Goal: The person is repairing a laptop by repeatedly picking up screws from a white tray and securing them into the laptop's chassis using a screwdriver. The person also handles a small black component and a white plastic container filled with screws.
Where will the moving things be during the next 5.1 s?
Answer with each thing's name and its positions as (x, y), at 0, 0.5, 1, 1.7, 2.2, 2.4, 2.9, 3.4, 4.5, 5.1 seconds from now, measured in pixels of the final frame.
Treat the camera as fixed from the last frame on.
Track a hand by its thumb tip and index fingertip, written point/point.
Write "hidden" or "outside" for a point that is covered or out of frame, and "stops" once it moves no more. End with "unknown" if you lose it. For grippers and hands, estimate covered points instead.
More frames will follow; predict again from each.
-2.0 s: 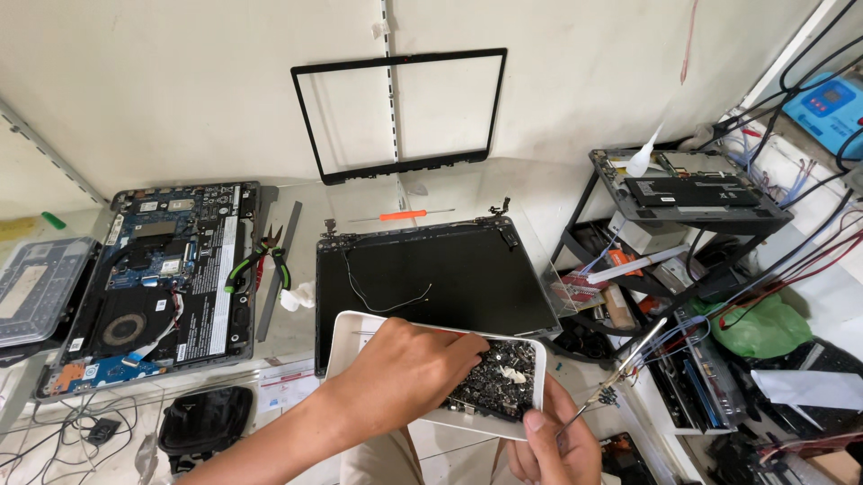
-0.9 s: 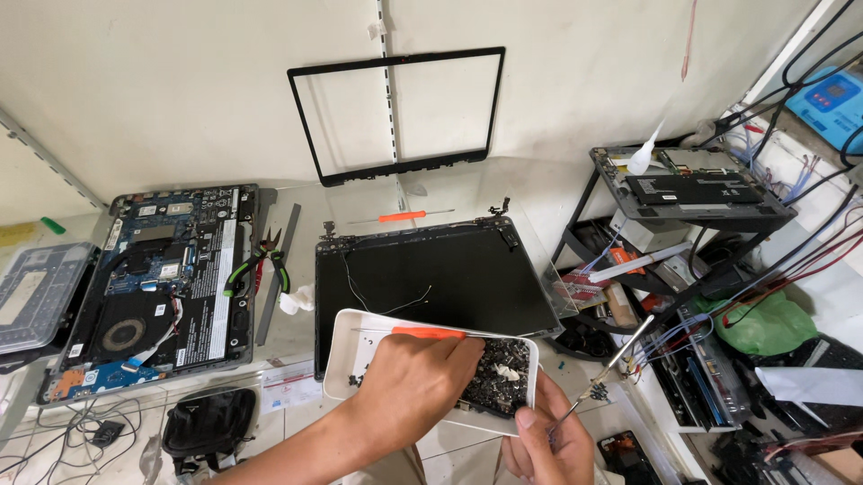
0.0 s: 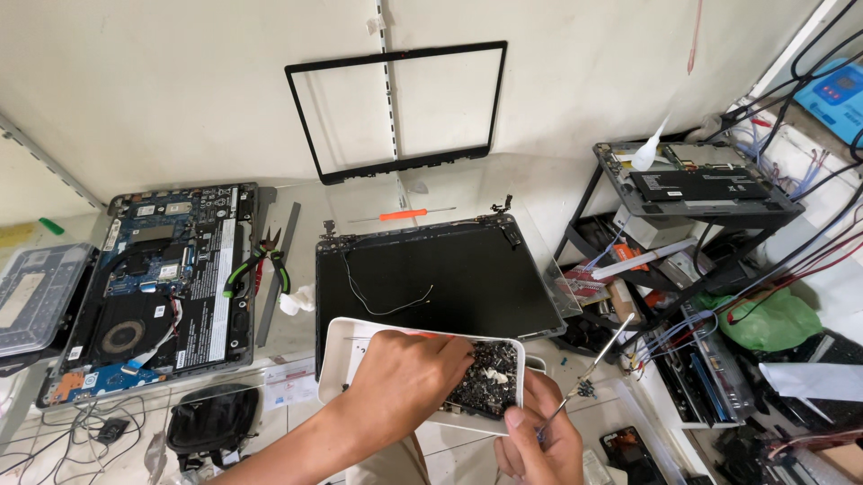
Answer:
white plastic tray of screws: (429, 376) (428, 375) (425, 366) (426, 360) (426, 358) (430, 355) (434, 354) (439, 353) (456, 172) (455, 175)
blue-handled screwdriver: (578, 384) (575, 380) (570, 374) (573, 366) (572, 364) (576, 362) (583, 363) (587, 364) (526, 148) (509, 181)
tiny screw: hidden hidden hidden hidden hidden (455, 321) (470, 334) (462, 329) hidden hidden
left hand: (459, 343)/(441, 370) (445, 348)/(440, 367) (424, 353)/(438, 365) (447, 345)/(447, 342) (447, 322)/(444, 327) (450, 324)/(455, 320) (464, 336)/(470, 332) (455, 334)/(459, 326) (414, 164)/(411, 160) (436, 161)/(438, 156)
right hand: (511, 408)/(510, 366) (509, 408)/(508, 365) (507, 400)/(509, 362) (509, 392)/(511, 357) (509, 391)/(509, 354) (513, 388)/(513, 355) (518, 388)/(519, 353) (522, 388)/(520, 351) (503, 162)/(507, 173) (523, 205)/(506, 206)

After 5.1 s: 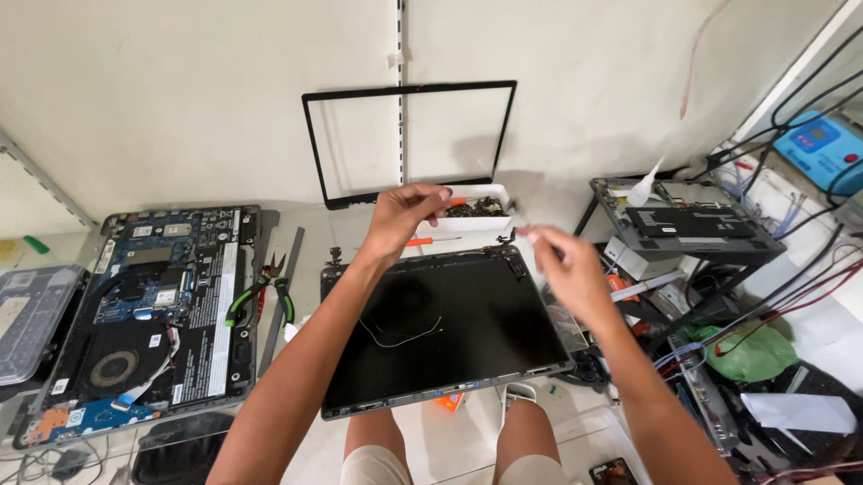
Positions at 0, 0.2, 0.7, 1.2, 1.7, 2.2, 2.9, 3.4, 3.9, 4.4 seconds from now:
blue-handled screwdriver: (522, 220) (508, 246) (515, 253) (555, 258) (560, 258) (571, 260) (543, 251) (543, 250) (539, 249) (533, 244)
left hand: (448, 196)/(449, 190) (458, 204)/(460, 192) (462, 208)/(465, 204) (471, 217)/(474, 212) (468, 225)/(483, 211) (454, 239)/(479, 231) (459, 251)/(480, 246) stops
right hand: (535, 244)/(519, 244) (527, 266)/(510, 258) (529, 274)/(518, 263) (590, 278)/(588, 265) (607, 280)/(600, 276) (607, 258)/(607, 261) (569, 243)/(569, 247) (567, 241)/(566, 247) (563, 239)/(564, 244) (551, 231)/(553, 237)

